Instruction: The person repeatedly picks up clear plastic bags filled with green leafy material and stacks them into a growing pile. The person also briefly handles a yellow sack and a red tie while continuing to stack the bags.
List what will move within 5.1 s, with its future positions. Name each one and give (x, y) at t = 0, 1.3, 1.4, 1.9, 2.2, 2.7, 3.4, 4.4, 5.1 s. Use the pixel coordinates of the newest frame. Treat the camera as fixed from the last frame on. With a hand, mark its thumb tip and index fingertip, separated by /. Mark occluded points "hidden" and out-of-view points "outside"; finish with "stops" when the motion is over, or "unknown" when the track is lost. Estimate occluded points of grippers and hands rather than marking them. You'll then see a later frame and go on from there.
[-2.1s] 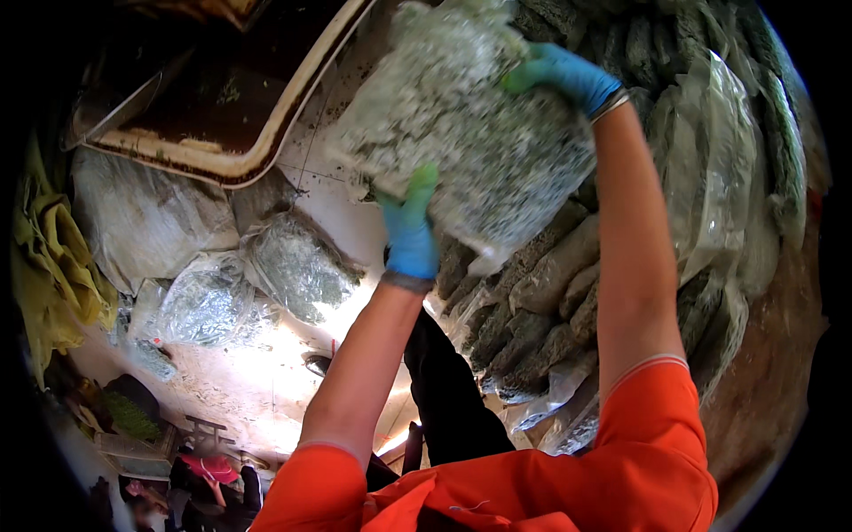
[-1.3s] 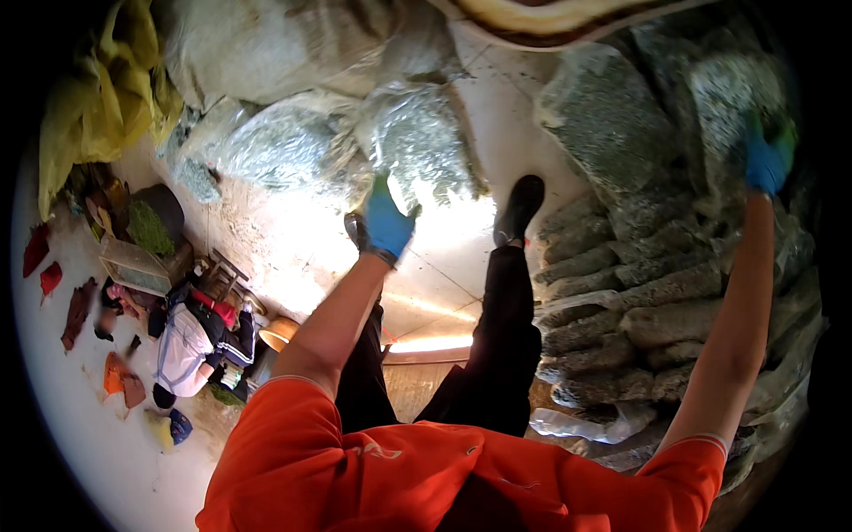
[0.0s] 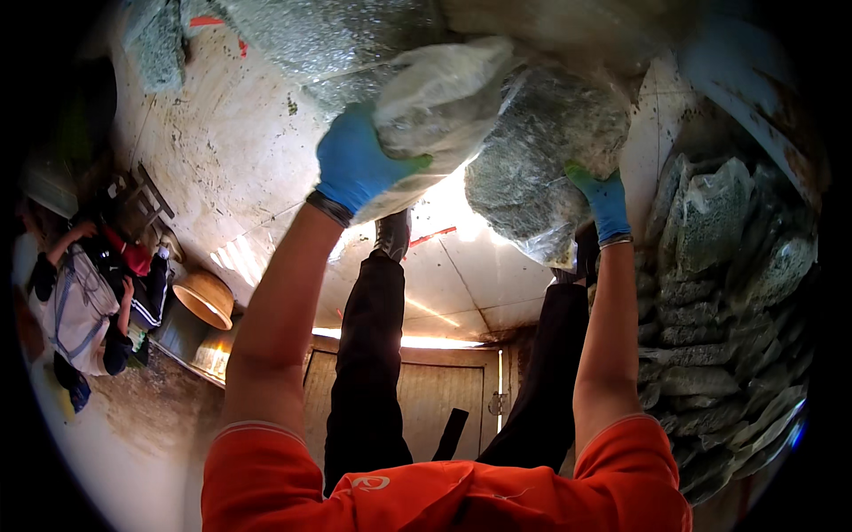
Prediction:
clear bag of greens with loose flap: (433, 117) (273, 5) (273, 5) (298, 52) (232, 97) (276, 31) (215, 125) (740, 279) (741, 251)
clear plastic bag of greens: (543, 162) (353, 113) stops
left hand: (428, 156)/(384, 115) (230, 137)/(252, 139) (256, 108)/(238, 97) (273, 34)/(282, 26) (231, 123)/(228, 108) (212, 15)/outside (124, 163)/(127, 139) (705, 268)/(683, 247) (573, 238)/(548, 204)
right hand: (571, 169)/(581, 152) (306, 133)/(344, 86) (407, 84)/(439, 69) (387, 16)/(395, 6) (312, 95)/(332, 76) outside (228, 74)/(251, 20) (751, 293)/(757, 279) (728, 277)/(754, 267)

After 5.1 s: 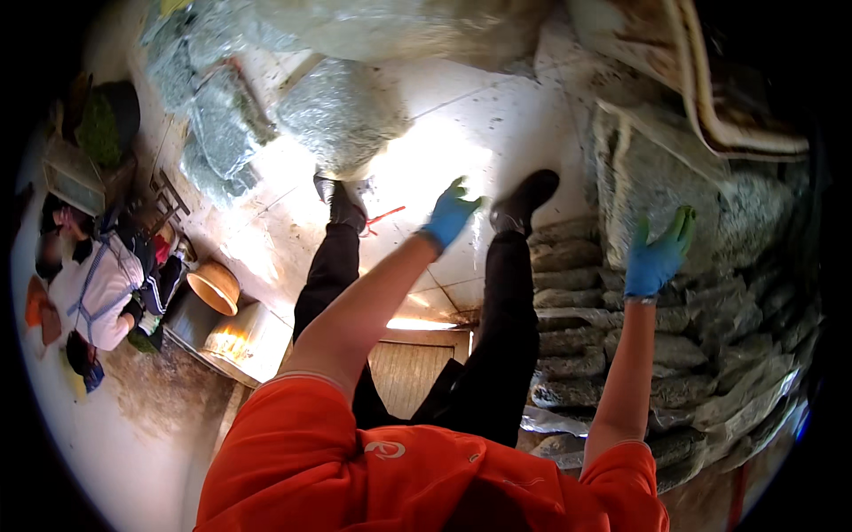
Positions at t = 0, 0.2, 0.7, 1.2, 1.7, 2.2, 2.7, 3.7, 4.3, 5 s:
clear plastic bag of greens: (341, 113) (341, 113) (337, 125) (359, 191) (324, 228) (679, 298) (782, 244) (784, 232) (793, 253) (797, 247)
left hand: (478, 201)/(459, 177) (341, 179)/(325, 174) (309, 126)/(309, 127) (327, 188)/(332, 179) (298, 219)/(296, 200) (589, 277)/(580, 248) (753, 240)/(730, 214) (736, 220)/(707, 190) (630, 255)/(610, 230) (511, 277)/(504, 250)
right hand: (644, 216)/(678, 202) (476, 184)/(494, 149) (347, 110)/(370, 89) (400, 177)/(409, 168) (385, 219)/(404, 199) (703, 293)/(712, 255) (787, 252)/(799, 242) (766, 218)/(788, 235) (745, 223)/(781, 230) (743, 236)/(770, 231)

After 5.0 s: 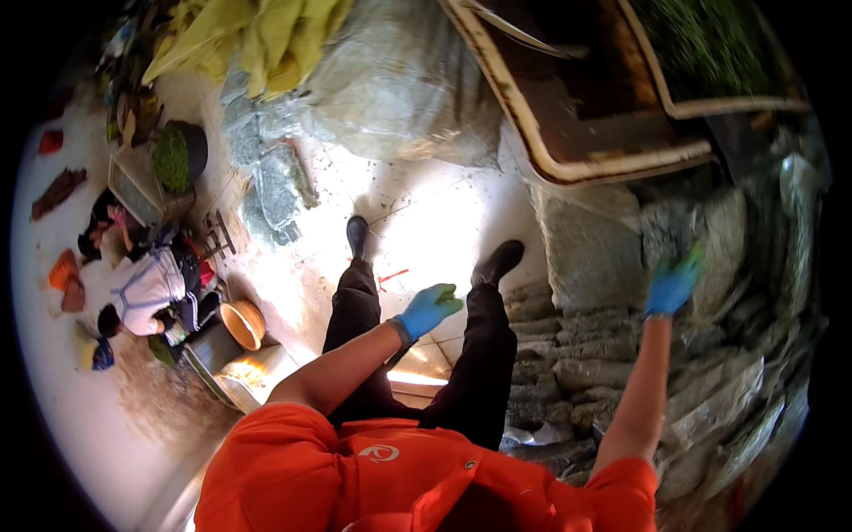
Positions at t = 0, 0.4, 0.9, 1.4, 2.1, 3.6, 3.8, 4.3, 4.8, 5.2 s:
clear plastic bag of greens: hidden hidden (303, 90) (303, 90) (315, 85) (469, 244) (563, 273) (600, 275) stops
clear plastic bag of greens: hidden hidden (233, 109) (233, 109) (249, 99) (247, 183) (303, 217) (478, 269) (704, 257) (705, 248)
yellow woven sack: (253, 37) (253, 37) (253, 37) (253, 37) (310, 1) outside stops
left hand: (458, 304)/(456, 289) (365, 253)/(369, 246) (244, 202)/(253, 202) (253, 170)/(261, 169) (244, 105)/(249, 103) (233, 214)/(233, 191) (277, 244)/(277, 218) (418, 294)/(425, 260) (686, 256)/(686, 243) (654, 248)/(650, 240)
right hand: (665, 257)/(693, 244) (416, 254)/(425, 237) (280, 136)/(292, 123) (334, 86)/(344, 86) (325, 71)/(331, 71) (447, 301)/(468, 296) (564, 328)/(575, 322) (574, 275)/(628, 265) (577, 270)/(621, 263) (582, 273)/(629, 265)

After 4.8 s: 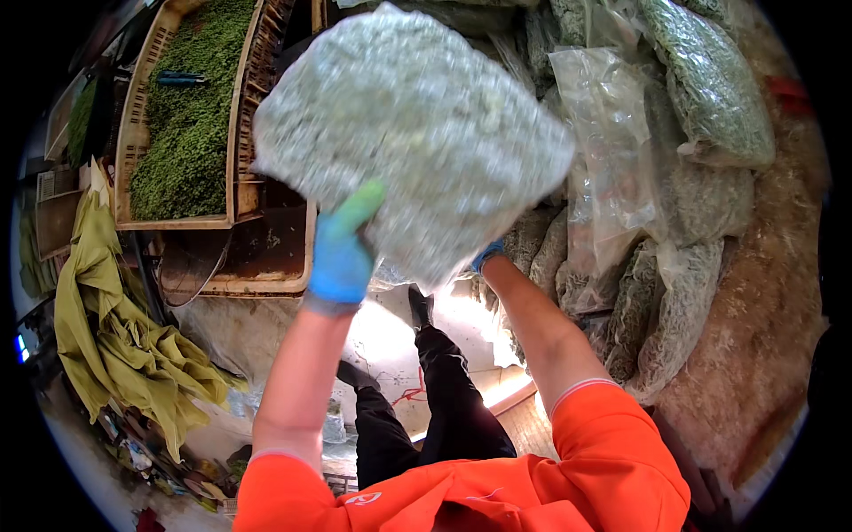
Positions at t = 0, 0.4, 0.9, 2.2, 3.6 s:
clear plastic bag of greens: (410, 140) (455, 92) (455, 92) hidden hidden
clear plastic bag of greens: hidden hidden hidden (267, 387) (275, 425)
clear plastic bag of greens: hidden hidden hidden (235, 388) (231, 436)
left hand: (375, 192)/(379, 172) (415, 183)/(416, 176) (366, 401)/(366, 399) (272, 387)/(280, 383) (285, 425)/(289, 424)
right hand: (451, 244)/(459, 194) (454, 242)/(462, 186) (471, 237)/(473, 187) (235, 363)/(241, 361) (247, 413)/(251, 410)

